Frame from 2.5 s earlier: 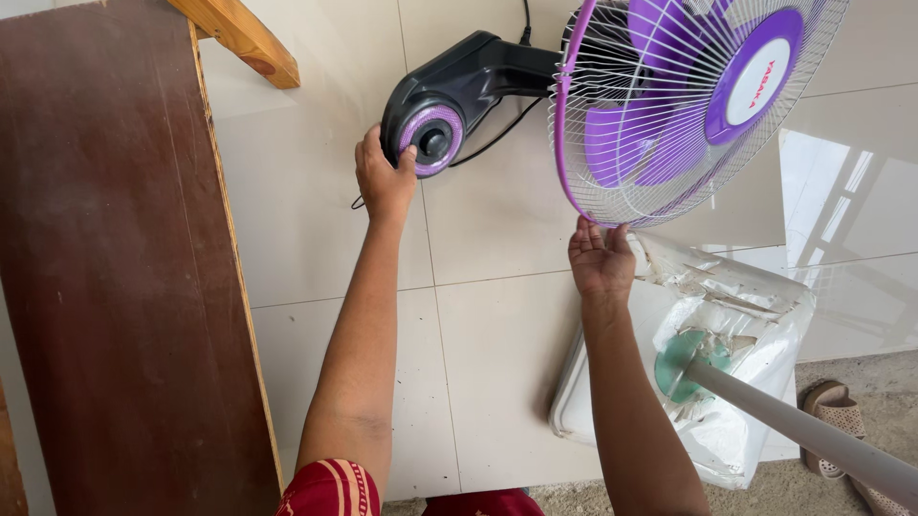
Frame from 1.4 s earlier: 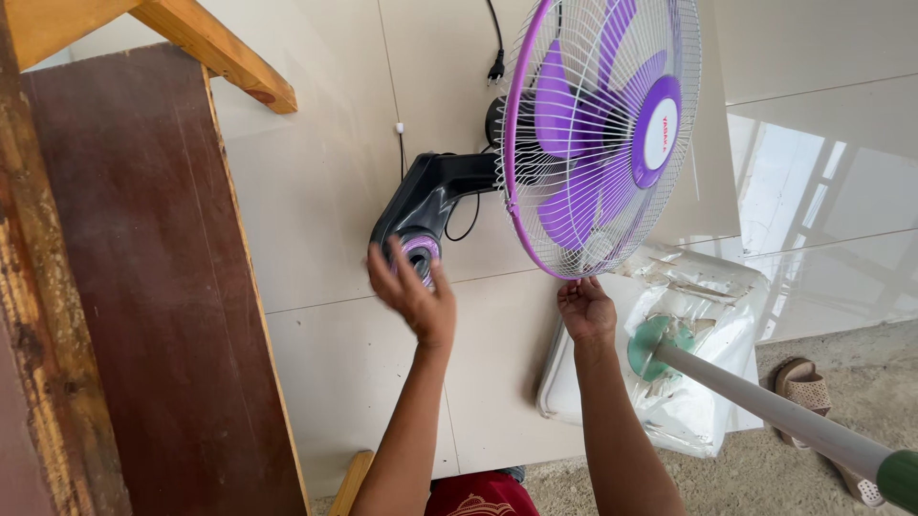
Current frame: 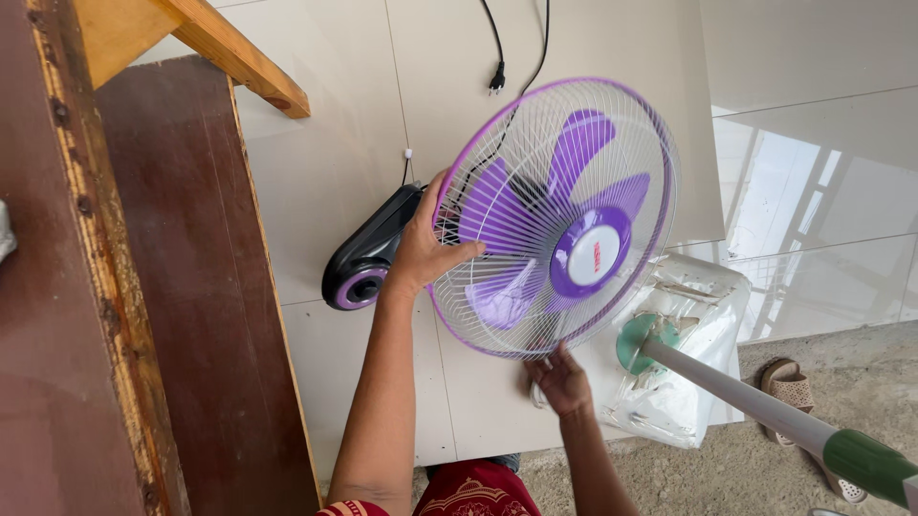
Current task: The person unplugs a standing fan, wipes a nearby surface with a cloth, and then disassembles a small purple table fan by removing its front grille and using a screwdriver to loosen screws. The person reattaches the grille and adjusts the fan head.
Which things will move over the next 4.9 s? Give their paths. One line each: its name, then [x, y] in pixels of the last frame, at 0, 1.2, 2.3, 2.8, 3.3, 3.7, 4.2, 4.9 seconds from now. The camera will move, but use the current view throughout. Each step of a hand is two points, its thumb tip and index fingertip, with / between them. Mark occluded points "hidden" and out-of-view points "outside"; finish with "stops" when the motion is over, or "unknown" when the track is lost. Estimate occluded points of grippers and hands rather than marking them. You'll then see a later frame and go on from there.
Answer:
purple fan with black base: [531, 222] [525, 243] [531, 277] [519, 270] [499, 274] [515, 317] [384, 376] hidden
left hand: [484, 250]/[450, 167] [447, 255]/[404, 214] [381, 269]/[366, 223] [319, 288]/[319, 252] [214, 305]/[235, 258] [75, 370]/[130, 285] outside unknown
right hand: [564, 333]/[541, 329] [664, 278]/[650, 275] [691, 350]/[665, 326] [753, 325]/[728, 305] outside/[876, 279] outside unknown

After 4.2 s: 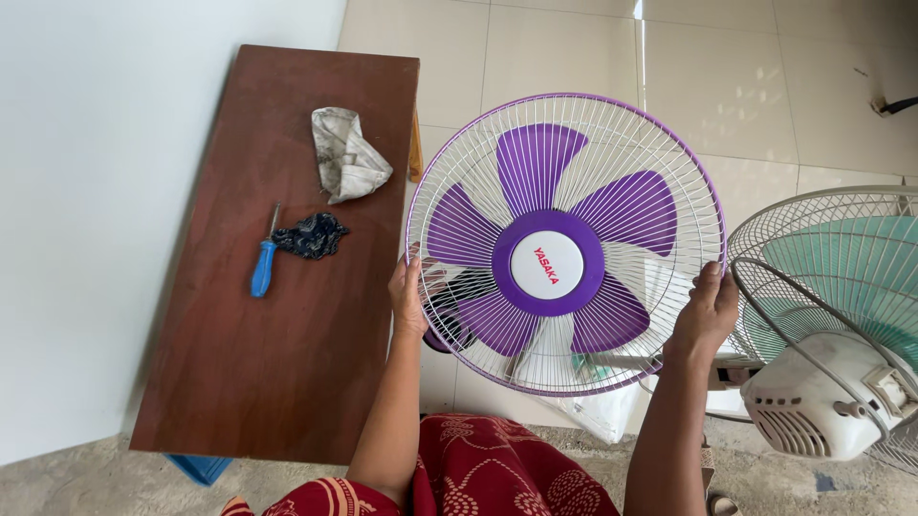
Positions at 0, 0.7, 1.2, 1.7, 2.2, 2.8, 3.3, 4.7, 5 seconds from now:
purple fan with black base: [554, 255] [549, 193] [510, 147] [430, 143] [335, 180] [298, 183] [294, 180] [299, 156] [305, 141]
left hand: [416, 253]/[424, 241] [378, 213]/[397, 200] [325, 193]/[344, 180] [216, 202]/[239, 186] [129, 235]/[154, 223] [66, 208]/[110, 199] [66, 175]/[121, 173] [144, 187]/[139, 168] [154, 169]/[154, 151]
right hand: [718, 265]/[705, 266] [760, 180]/[751, 175] [741, 85]/[729, 86] [639, 74]/[622, 89] [506, 112]/[501, 130] [469, 126]/[468, 144] [424, 120]/[464, 127] [447, 88]/[464, 105] [454, 80]/[471, 98]

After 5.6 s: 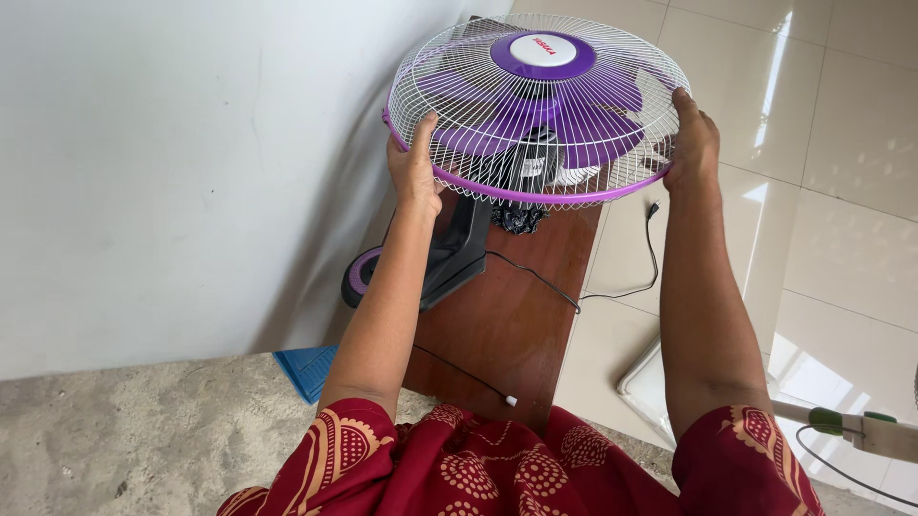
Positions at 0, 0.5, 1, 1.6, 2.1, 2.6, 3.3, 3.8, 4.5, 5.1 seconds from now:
purple fan with black base: [528, 129] [522, 129] [517, 141] [524, 144] [521, 154] [519, 160] [500, 169] [515, 176] [525, 176] [535, 179]
blue-handled screwdriver: [464, 235] [464, 235] [464, 235] [464, 235] [464, 235] [464, 235] [464, 235] [464, 235] [458, 244] [453, 252]
left hand: [433, 116]/[408, 122] [432, 110]/[398, 125] [432, 163]/[408, 148] [447, 301]/[467, 243] [476, 331]/[486, 270] [484, 307]/[476, 261] [471, 324]/[458, 272] [484, 347]/[480, 295] [478, 278]/[476, 252] [478, 277]/[485, 261]
right hand: [683, 92]/[675, 104] [659, 101]/[674, 104] [635, 92]/[667, 93] [637, 80]/[676, 79] [612, 82]/[654, 71] [619, 129]/[653, 116] [488, 276]/[507, 253] [496, 285]/[525, 259] [502, 295]/[533, 268] [489, 272]/[531, 249]

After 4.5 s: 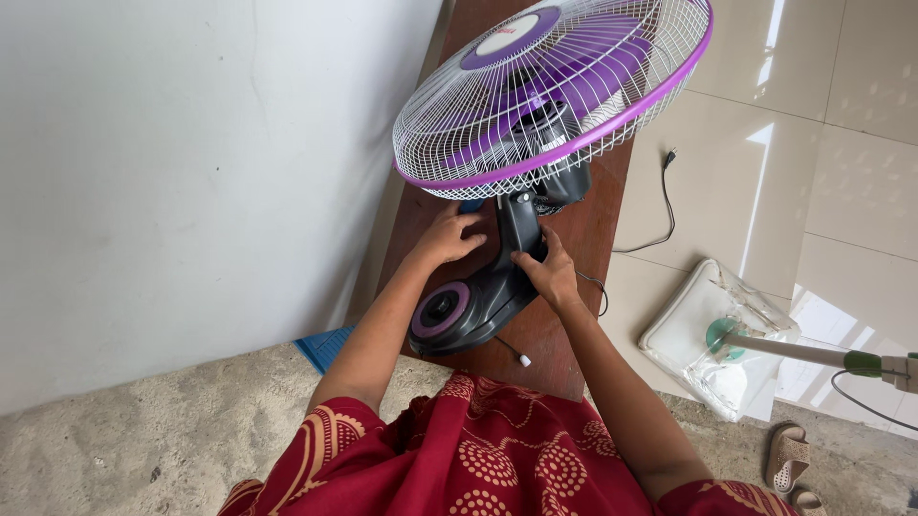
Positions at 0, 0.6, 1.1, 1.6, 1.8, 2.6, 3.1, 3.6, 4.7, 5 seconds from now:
purple fan with black base: [542, 129] [552, 132] [563, 133] [544, 146] [527, 159] [520, 154] [508, 165] [513, 162] [555, 168] [555, 168]
blue-handled screwdriver: [472, 204] [467, 212] [464, 219] [409, 248] [391, 258] [425, 317] [487, 354] [608, 282] [609, 260] [613, 259]
left hand: [489, 239]/[487, 212] [489, 239]/[496, 221] [464, 254]/[471, 242] [424, 278]/[425, 266] [412, 280]/[413, 274] [443, 341]/[438, 335] [478, 361]/[474, 358] [535, 353]/[531, 318] [423, 275]/[423, 271] [419, 270]/[404, 244]
right hand: [515, 257]/[546, 229] [501, 233]/[545, 208] [516, 233]/[547, 215] [517, 252]/[541, 228] [515, 262]/[537, 227] [509, 255]/[542, 218] [506, 291]/[497, 284] [595, 231]/[598, 214] [580, 249]/[605, 217] [586, 244]/[605, 219]

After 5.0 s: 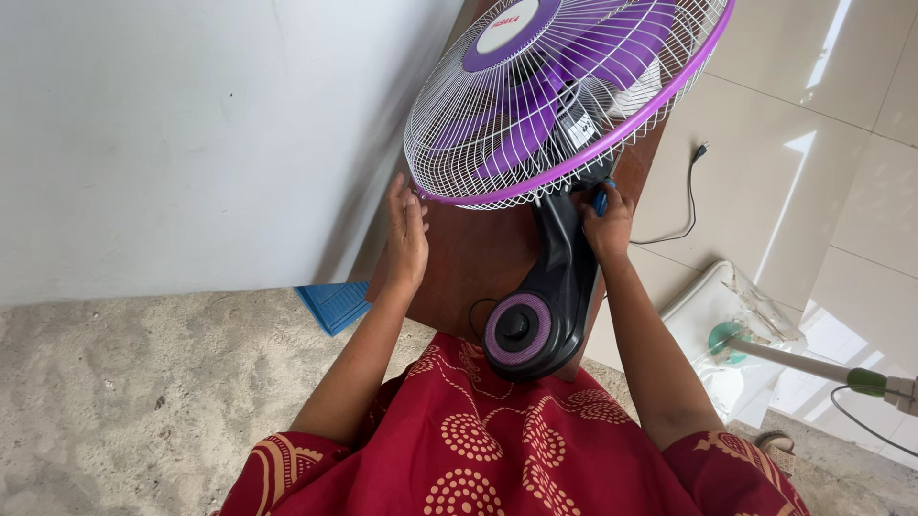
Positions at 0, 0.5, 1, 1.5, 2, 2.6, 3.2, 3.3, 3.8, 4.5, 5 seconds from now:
purple fan with black base: [562, 122] [561, 119] [563, 129] [559, 132] [532, 148] [504, 148] [485, 144] [481, 136] [476, 159] stops
left hand: [409, 201]/[398, 177] [410, 163]/[408, 159] [411, 139]/[424, 146] [415, 156]/[425, 149] [407, 200]/[396, 207] [365, 222]/[385, 216] [441, 254]/[449, 247] [457, 257]/[462, 242] [519, 275]/[521, 249] [787, 412]/[796, 379] outside/[917, 428]
right hand: [583, 205]/[605, 181] [590, 195]/[610, 176] [525, 221]/[571, 193] [534, 225]/[567, 182] [532, 241]/[559, 181] [506, 243]/[532, 185] [524, 240]/[539, 203] [530, 242]/[541, 213] [591, 288]/[600, 268] [832, 451]/[856, 439] outside

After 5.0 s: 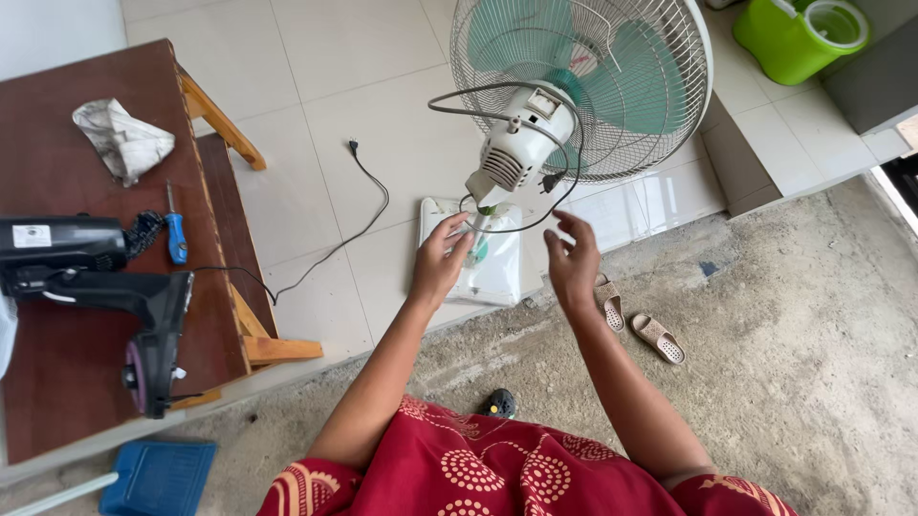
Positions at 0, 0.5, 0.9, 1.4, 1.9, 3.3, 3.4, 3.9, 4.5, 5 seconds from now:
white standing fan with green blades: [538, 129] [555, 128] [566, 146] [558, 142] [564, 148] [547, 172] [546, 168] [530, 162] [552, 163] [571, 158]
left hand: [472, 236]/[465, 217] [553, 200]/[503, 140] [537, 201]/[517, 136] [503, 176]/[483, 114] [503, 138]/[483, 110] [567, 269]/[554, 205] [557, 267]/[546, 205] [467, 240]/[476, 190] [490, 230]/[483, 185] [479, 193]/[492, 142]
right hand: [547, 233]/[552, 214] [545, 206]/[554, 162] [666, 171]/[696, 148] [661, 186]/[689, 158] [629, 266]/[628, 249] [601, 237]/[598, 219] [595, 242]/[594, 223] [553, 258]/[552, 243] [575, 236]/[588, 239] [558, 242]/[577, 253]

